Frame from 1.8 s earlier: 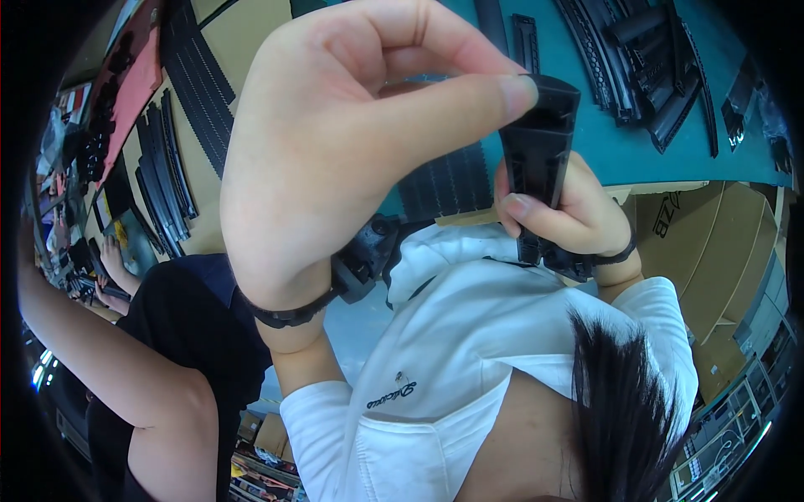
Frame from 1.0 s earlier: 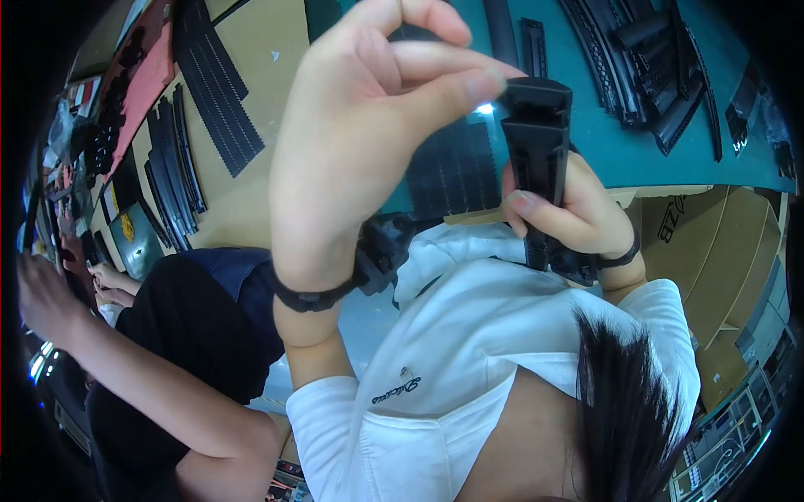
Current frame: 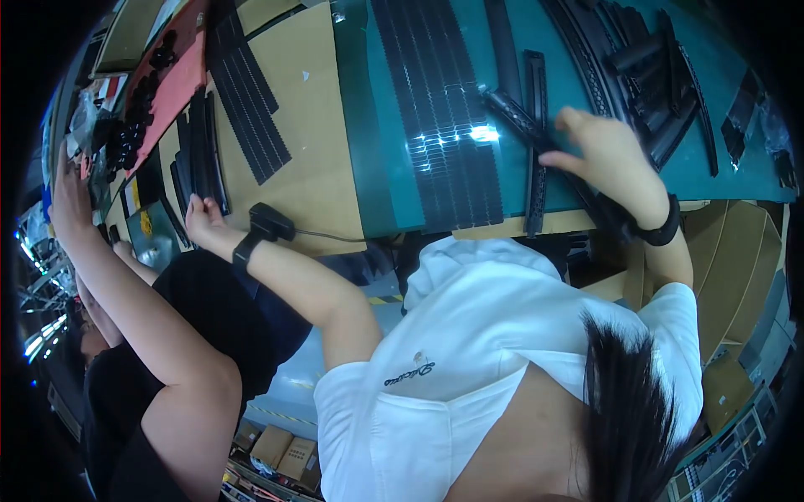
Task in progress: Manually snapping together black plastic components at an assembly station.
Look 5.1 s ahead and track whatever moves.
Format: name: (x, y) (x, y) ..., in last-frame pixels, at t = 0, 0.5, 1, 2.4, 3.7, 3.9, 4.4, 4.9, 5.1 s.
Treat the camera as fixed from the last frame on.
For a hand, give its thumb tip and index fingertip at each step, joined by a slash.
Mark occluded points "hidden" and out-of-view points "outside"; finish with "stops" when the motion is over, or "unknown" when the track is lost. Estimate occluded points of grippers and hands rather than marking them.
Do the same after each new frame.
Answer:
pair of black plastic strips: (203, 148) (222, 160) hidden hidden hidden hidden hidden hidden hidden
long black plastic strip: (550, 153) (585, 152) (658, 158) (572, 186) (579, 185) (576, 184) (586, 192) (592, 203) (584, 198)
left hand: (192, 191)/(192, 189) (383, 118)/(374, 114) (482, 161)/(480, 154) (529, 149)/(526, 143) (549, 143)/(555, 137) (557, 137)/(565, 131) (581, 164)/(594, 145) (589, 181)/(600, 163) (575, 160)/(592, 158)
right hand: (558, 149)/(566, 124) (607, 157)/(599, 123) (673, 148)/(724, 122) (566, 207)/(551, 186) (574, 207)/(568, 182) (572, 202)/(563, 180) (570, 210)/(567, 188) stops

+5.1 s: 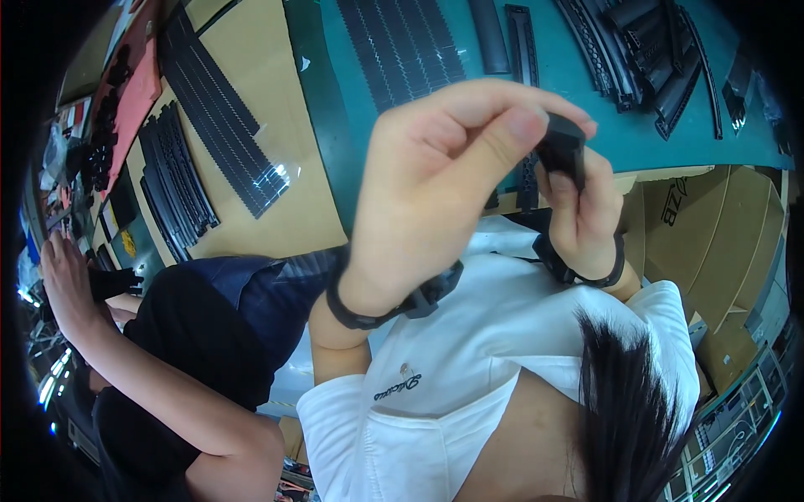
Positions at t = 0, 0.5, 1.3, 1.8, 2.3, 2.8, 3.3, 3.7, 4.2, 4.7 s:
long black plastic strip: (563, 158) (591, 151) (589, 108) (595, 150) (589, 138) (566, 173) (564, 177) (557, 179) (557, 170) (570, 174)
long black plastic strip: (521, 69) (526, 91) (588, 108) (594, 151) (590, 138) (568, 173) (566, 177) (558, 178) (558, 169) (574, 173)
left hand: (543, 115)/(567, 111) (540, 136)/(516, 110) (556, 158)/(552, 93) (479, 150)/(475, 140) (479, 145)/(475, 141) (530, 108)/(521, 97) (525, 114)/(523, 94) (510, 118)/(514, 101) (535, 102)/(542, 95) (553, 85)/(568, 86)
right hand: (543, 173)/(549, 143) (614, 96)/(586, 97) (599, 93)/(559, 68) (604, 118)/(592, 94) (583, 124)/(568, 97) (539, 201)/(519, 165) (539, 213)/(515, 175) (534, 216)/(510, 178) (534, 208)/(513, 170) (540, 198)/(524, 161)

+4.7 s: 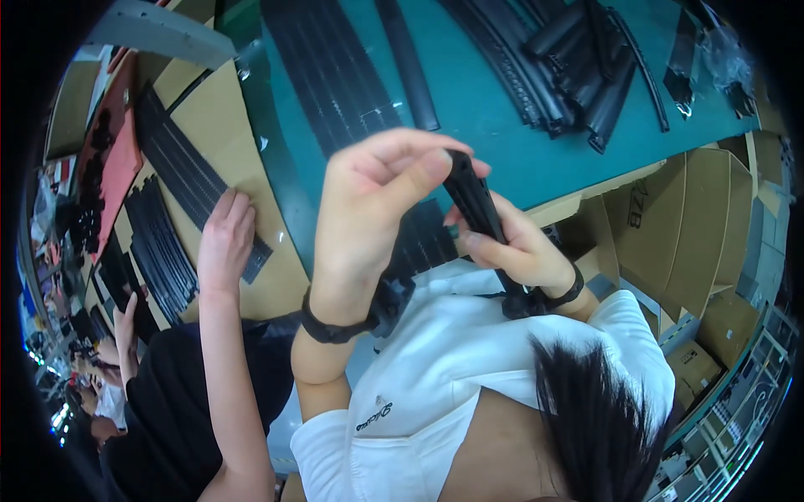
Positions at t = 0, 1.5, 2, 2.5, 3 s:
long black plastic strip: (484, 220) hidden (536, 181) (534, 197) (513, 196)
long black plastic strip: (484, 220) hidden (542, 180) (525, 199) (516, 186)
left hand: (443, 154)/(466, 146) (457, 211)/(456, 185) (525, 248)/(518, 195) (427, 209)/(419, 201) (432, 193)/(426, 191)

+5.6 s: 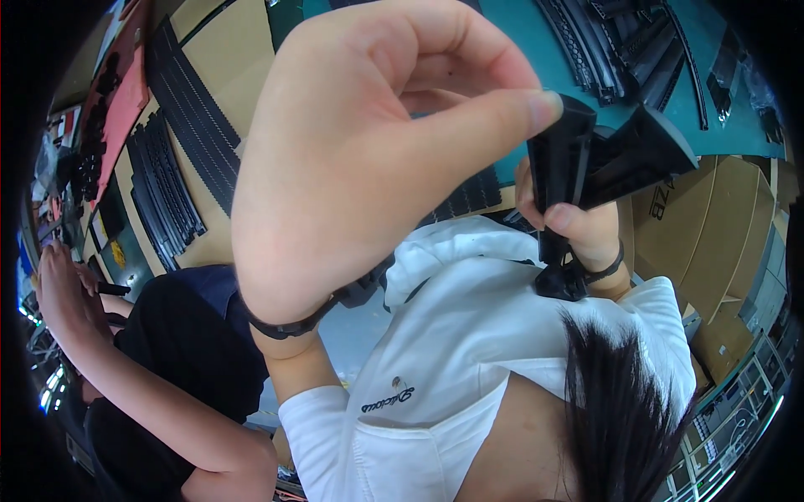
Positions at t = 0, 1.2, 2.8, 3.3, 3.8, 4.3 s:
long black plastic strip: (560, 186) (103, 176) (167, 178) (143, 183) hidden hidden
long black plastic strip: (603, 173) (285, 10) (167, 178) hidden hidden hidden
bundle of black plastic strips: hidden (681, 19) (640, 50) hidden (566, 96) (560, 120)
ribbed black plastic strips: hidden hidden hidden hidden (538, 79) (544, 120)
left hand: (515, 103)/(507, 78) (378, 156)/(282, 117) (152, 186)/(144, 191) (460, 143)/(416, 71) (534, 125)/(535, 111) (544, 153)/(532, 138)
right hand: (536, 221)/(523, 167) (233, 87)/(230, 75) (666, 66)/(641, 35) unknown

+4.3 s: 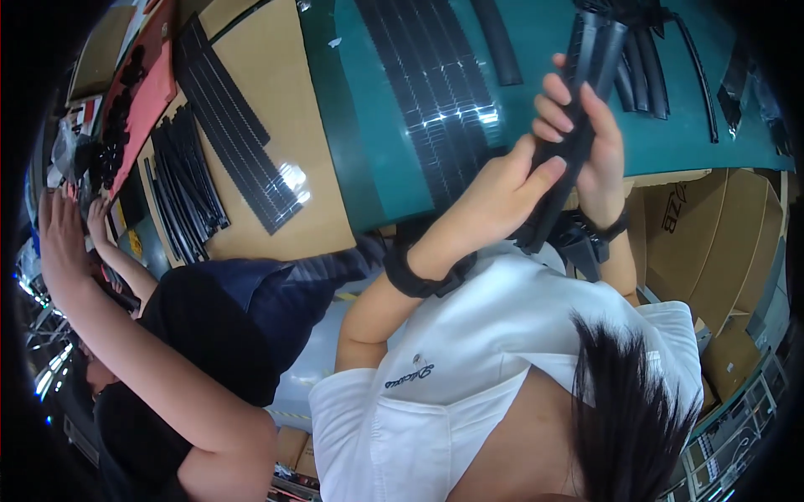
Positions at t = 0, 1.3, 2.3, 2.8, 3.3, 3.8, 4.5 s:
bundle of black plastic strips: (572, 132) (582, 140) (584, 171) (589, 163) (586, 165) (591, 163) (567, 142)
ribbed black plastic strips: (557, 132) (324, 90) stops
left hand: (556, 161)/(546, 148) (487, 157)/(481, 152) unknown
right hand: (590, 88)/(549, 57) (590, 139)/(552, 103) (573, 207)/(544, 138) (574, 205)/(546, 130) (570, 208)/(544, 130) (568, 212)/(546, 133) (540, 184)/(535, 111)

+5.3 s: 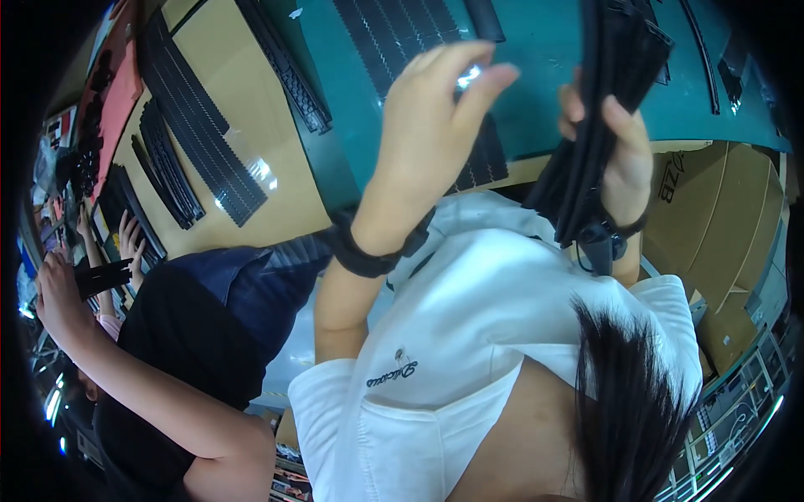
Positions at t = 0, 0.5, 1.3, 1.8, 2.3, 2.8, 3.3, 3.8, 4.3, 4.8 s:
bundle of black plastic strips: (597, 125) (607, 127) (591, 124) (602, 122) (602, 120) (607, 124) (580, 125) (609, 127) (589, 134) (585, 142)
left hand: (505, 78)/(499, 67) (478, 123)/(471, 123) (513, 55)/(512, 45) (556, 39)/(556, 34) (546, 33)/(543, 22) (491, 24)/outside (513, 10)/outside (479, 130)/(472, 122) (466, 128)/(460, 122) (545, 74)/(539, 51)
right hand: (608, 106)/(567, 78) (607, 107)/(589, 81) (544, 141)/(545, 114) (548, 144)/(551, 110) (548, 142)/(553, 109) (535, 157)/(559, 97) (543, 136)/(553, 96) (596, 113)/(584, 98) (566, 135)/(562, 105) (527, 163)/(538, 91)

